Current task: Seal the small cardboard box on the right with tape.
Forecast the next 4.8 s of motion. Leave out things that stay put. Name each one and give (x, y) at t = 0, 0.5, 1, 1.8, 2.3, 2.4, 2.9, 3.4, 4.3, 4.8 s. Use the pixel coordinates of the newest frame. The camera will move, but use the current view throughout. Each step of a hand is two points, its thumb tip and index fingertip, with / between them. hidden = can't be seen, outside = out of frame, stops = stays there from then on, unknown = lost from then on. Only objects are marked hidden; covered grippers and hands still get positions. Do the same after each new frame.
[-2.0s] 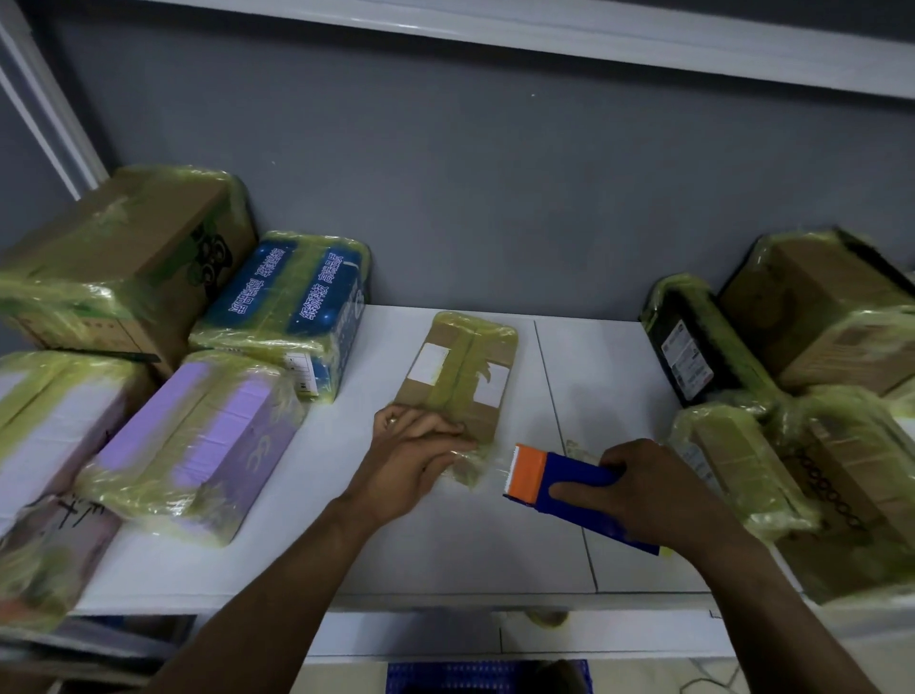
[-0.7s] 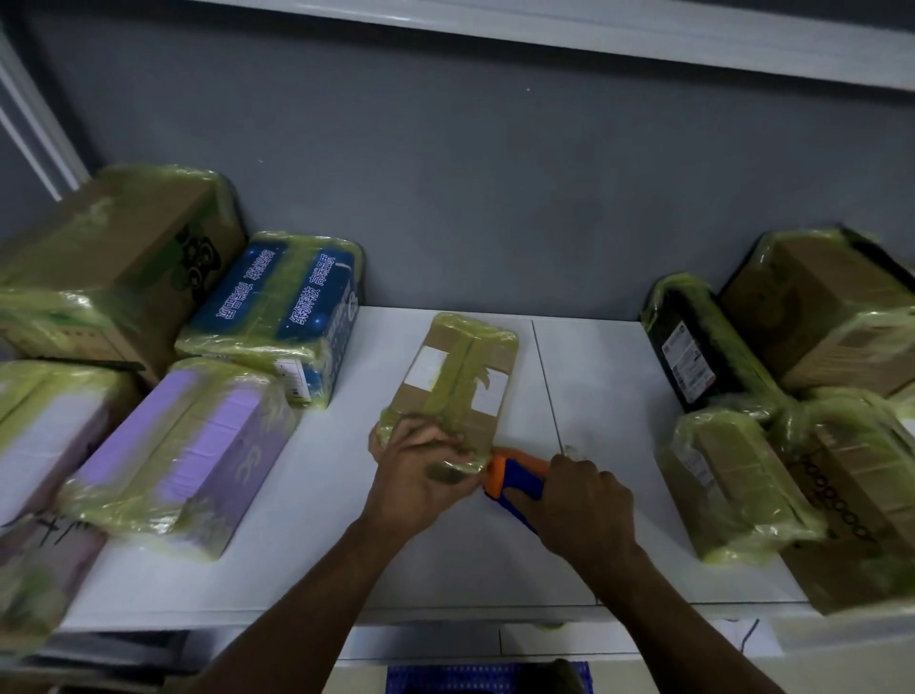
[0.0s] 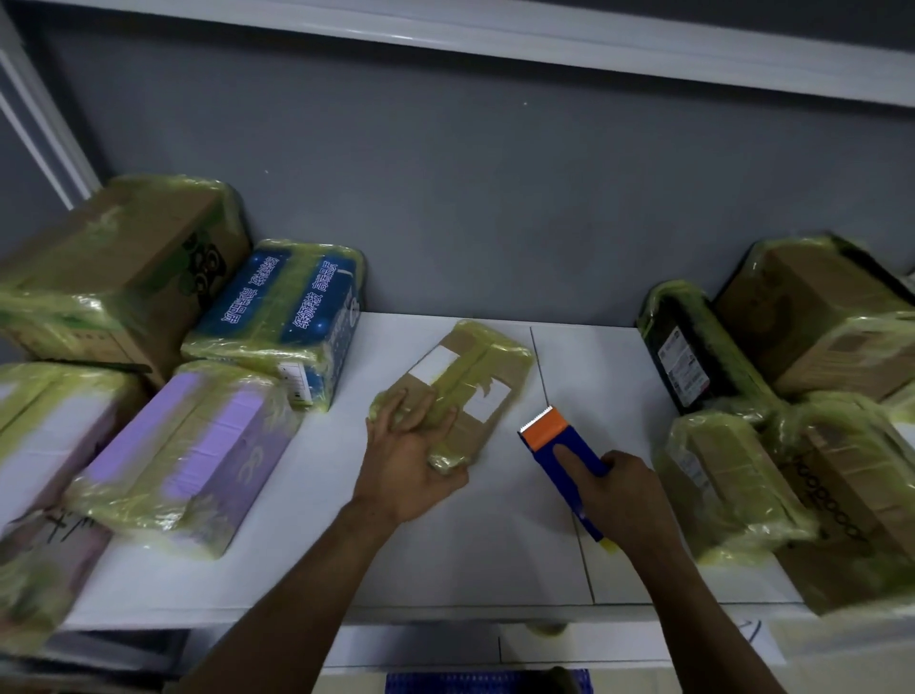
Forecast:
blue and orange tape dispenser: (570, 465) (592, 465) (609, 468) (541, 502) (512, 508) (509, 508) (510, 465) (483, 450) (502, 448) (512, 458)
small cardboard box with two white labels: (453, 393) (436, 385) (458, 384) stops
left hand: (469, 469)/(457, 410) (486, 446)/(483, 379) (481, 458)/(483, 433) (468, 449)/(479, 459) (434, 457)/(445, 461) (428, 459)/(438, 463) (392, 429)/(387, 425) (396, 437)/(390, 431) (423, 445)/(422, 419) (449, 473)/(437, 435)
right hand: (559, 452)/(592, 489) (583, 446)/(603, 489) (604, 448)/(622, 498) (534, 490)/(555, 507) (503, 503)/(522, 511) (503, 503)/(523, 510) (489, 462)/(530, 459) (451, 451)/(504, 415) (472, 451)/(507, 422) (486, 463)/(531, 449)

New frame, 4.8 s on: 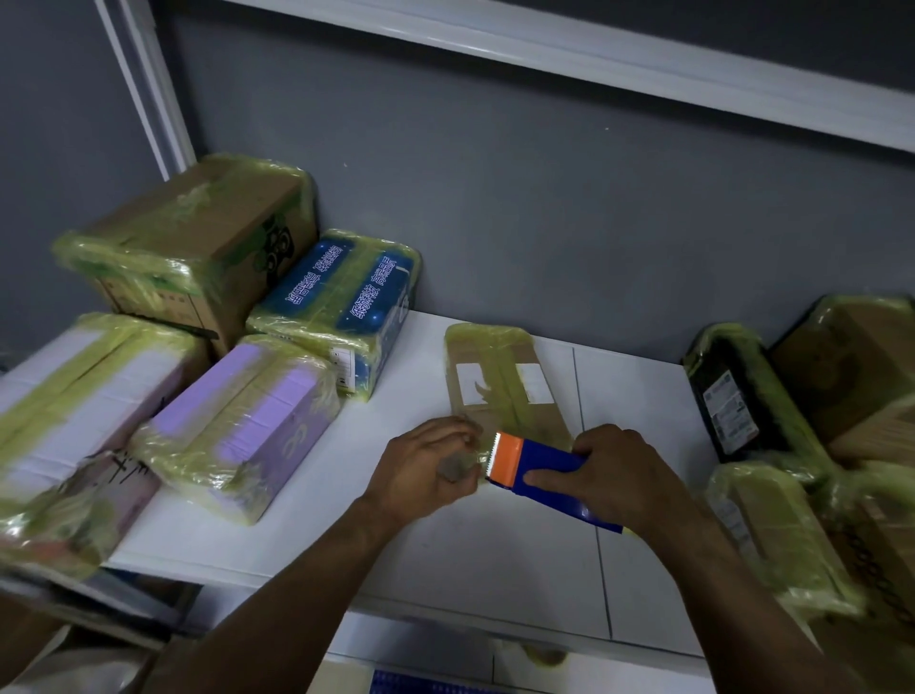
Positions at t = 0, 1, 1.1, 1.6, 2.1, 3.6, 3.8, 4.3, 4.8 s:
blue and orange tape dispenser: (550, 477) (570, 472) (569, 474) (584, 499) (577, 494) (591, 518) (595, 522) (625, 535) (614, 538)
small cardboard box with two white labels: (503, 398) (506, 397) (509, 397) (509, 411) (507, 409) (517, 418) (518, 418) (521, 424) (527, 426)
left hand: (482, 481)/(475, 441) (491, 468)/(493, 442) (487, 467)/(490, 443) (474, 484)/(490, 451) (492, 487)/(493, 465) (501, 488)/(506, 471) (502, 479)/(506, 467) (492, 489)/(523, 471) (524, 496)/(533, 481)
right hand: (524, 477)/(570, 471) (543, 473)/(585, 458) (541, 476)/(582, 466) (553, 496)/(603, 485) (545, 490)/(593, 475) (562, 507)/(605, 506) (567, 514)/(614, 519) (598, 525)/(641, 537) (586, 527)/(627, 537)

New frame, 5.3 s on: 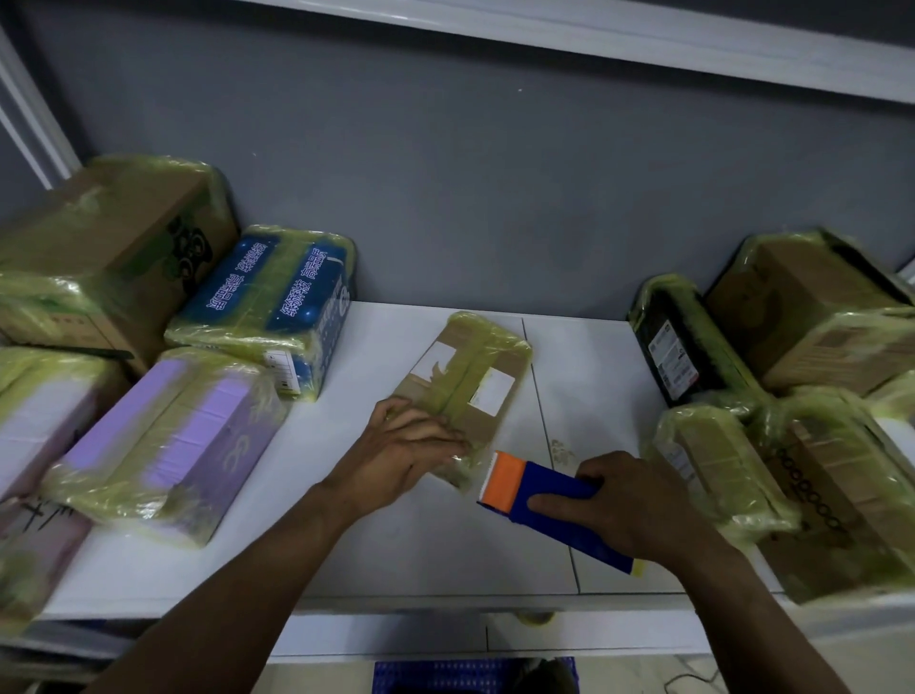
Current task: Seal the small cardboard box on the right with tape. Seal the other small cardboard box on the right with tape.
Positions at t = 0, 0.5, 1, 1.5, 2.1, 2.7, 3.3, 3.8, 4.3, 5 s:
blue and orange tape dispenser: (556, 505) (563, 498) (521, 479) (512, 472) (521, 425) (522, 419) (533, 418) (708, 517) (875, 573) (746, 461)
small cardboard box with two white labels: (460, 395) (451, 387) (449, 386) (441, 380) (397, 370) (388, 343) (386, 312) (385, 322) stops
small plain cardboard box wrapped in yellowish tape: (723, 471) (723, 471) (723, 471) (723, 471) (723, 471) (723, 471) (723, 471) (723, 471) (707, 459) (608, 478)
left hand: (447, 464)/(466, 446) (447, 454)/(455, 447) (451, 451)/(461, 438) (454, 446)/(461, 443) (421, 433)/(427, 416) (439, 390)/(412, 353) (447, 361)/(401, 308) (627, 429)/(627, 401) (732, 469)/(702, 437) (624, 498)/(579, 433)
right hand: (530, 501)/(577, 505) (533, 486)/(587, 496) (500, 468)/(551, 469) (494, 459)/(538, 464) (516, 414)/(541, 450) (523, 404)/(525, 440) (537, 397)/(539, 443) (738, 502)/(683, 526) (912, 552)/(835, 555) (752, 453)/(741, 488)

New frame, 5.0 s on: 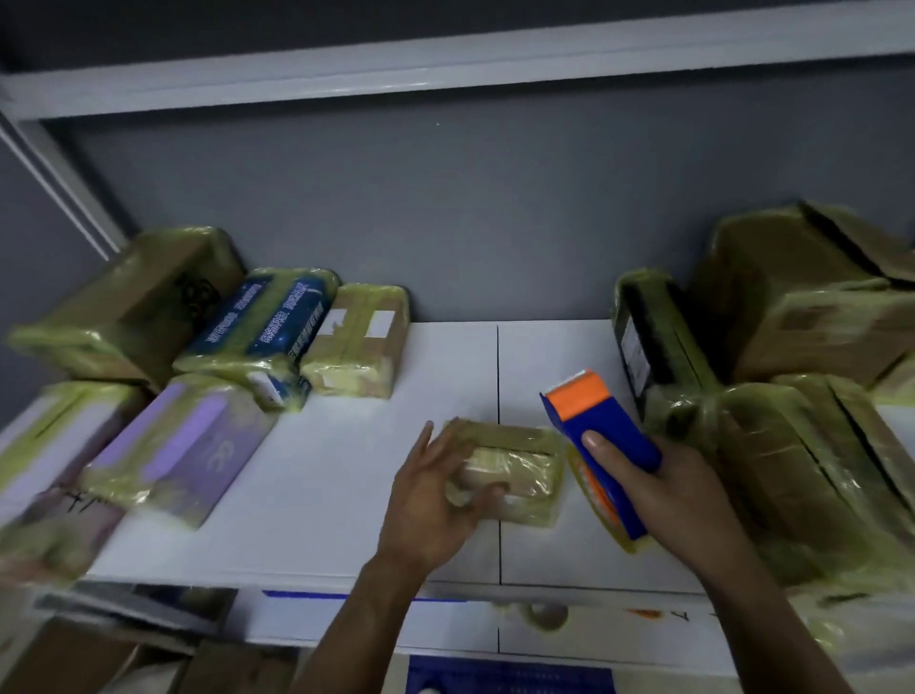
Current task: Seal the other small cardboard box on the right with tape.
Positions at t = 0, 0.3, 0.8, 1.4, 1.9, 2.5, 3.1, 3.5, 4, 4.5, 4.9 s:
blue and orange tape dispenser: (602, 451) (545, 406) (520, 415) (533, 424) (532, 420) (528, 426) (513, 437) (509, 435) (505, 438) (509, 431) (510, 432)
left hand: (507, 489)/(479, 431) (490, 497)/(478, 440) (464, 470)/(463, 459) (458, 395)/(477, 404) (443, 400)/(457, 397) (399, 445)/(404, 448) (420, 472)/(422, 470) (445, 473)/(434, 454) (476, 492)/(451, 436) (477, 498)/(461, 419) (476, 489)/(471, 420)
right hand: (589, 442)/(613, 479) (534, 389)/(559, 430) (504, 384)/(544, 424) (512, 409)/(546, 433) (513, 406)/(539, 416) (482, 439)/(544, 420) (463, 458)/(521, 408) (463, 451)/(516, 407) (467, 405)/(508, 408) (503, 436)/(503, 392) (505, 432)/(505, 389)

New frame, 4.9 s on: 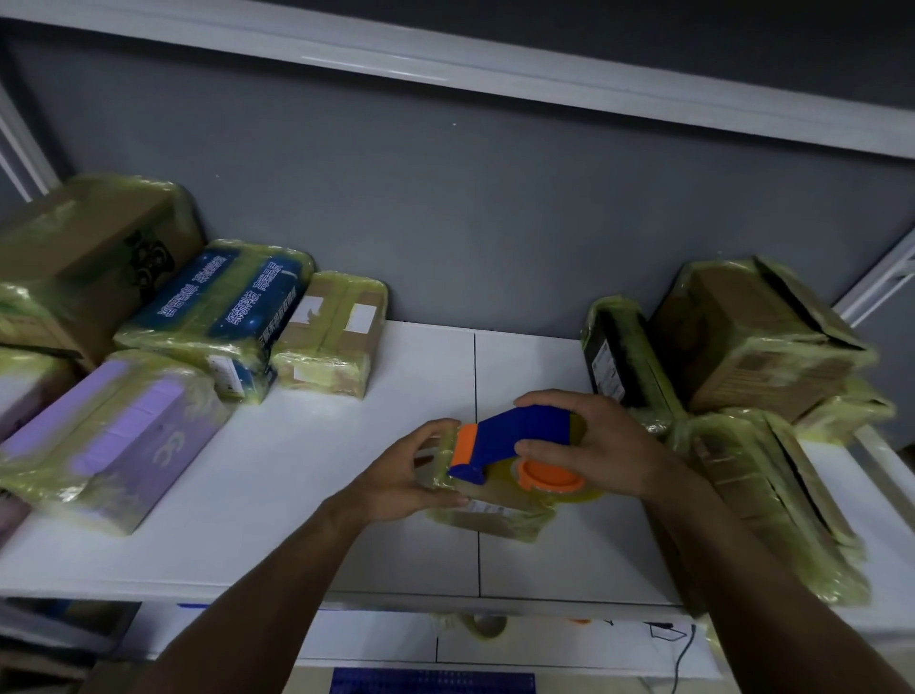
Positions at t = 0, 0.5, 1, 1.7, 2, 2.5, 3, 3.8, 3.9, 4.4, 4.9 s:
blue and orange tape dispenser: (522, 446) (522, 448) (506, 452) (529, 464) (536, 476) (527, 468) (542, 476) (537, 474) (537, 477) (566, 501) (554, 513)
small plain cardboard box wrapped in yellowish tape: (486, 488) (465, 489) (456, 490) (463, 492) (463, 494) (456, 480) (457, 481) (448, 462) (448, 462) (461, 461) (455, 450)
left hand: (469, 500)/(464, 430) (442, 504)/(442, 427) (439, 510)/(434, 445) (443, 507)/(433, 450) (445, 510)/(435, 451) (455, 509)/(450, 440) (455, 504)/(448, 439) (475, 516)/(462, 433) (473, 509)/(460, 434) (471, 506)/(463, 433) (482, 505)/(489, 447)
right hand: (519, 447)/(516, 403) (523, 447)/(518, 402) (494, 458)/(496, 418) (523, 469)/(522, 421) (532, 480)/(533, 434) (510, 470)/(517, 429) (527, 474)/(530, 443) (529, 488)/(534, 464) (529, 489)/(534, 466) (562, 513)/(562, 472) (554, 544)/(556, 482)

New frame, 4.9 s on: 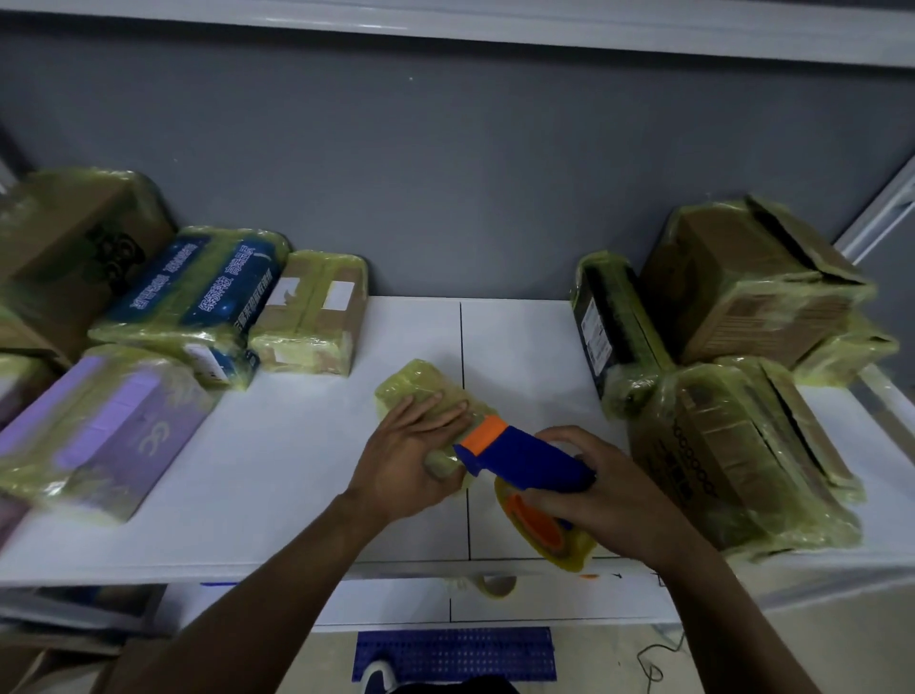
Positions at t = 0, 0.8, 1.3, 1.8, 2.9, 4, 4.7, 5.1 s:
blue and orange tape dispenser: (528, 474) (546, 503) (558, 530) (539, 512) (519, 486) (542, 474) (525, 487) (518, 494)
left hand: (465, 472)/(469, 414) (462, 459)/(463, 405) (473, 455)/(462, 402) (479, 443)/(466, 415) (471, 437)/(464, 414) (441, 457)/(440, 418) (459, 441)/(470, 452) (453, 454)/(461, 450)
right hand: (527, 505)/(529, 443) (520, 504)/(518, 469) (548, 497)/(527, 482) (529, 491)/(551, 534) (498, 459)/(537, 487) (539, 468)/(541, 496) (521, 494)/(542, 505) (517, 501)/(533, 506)

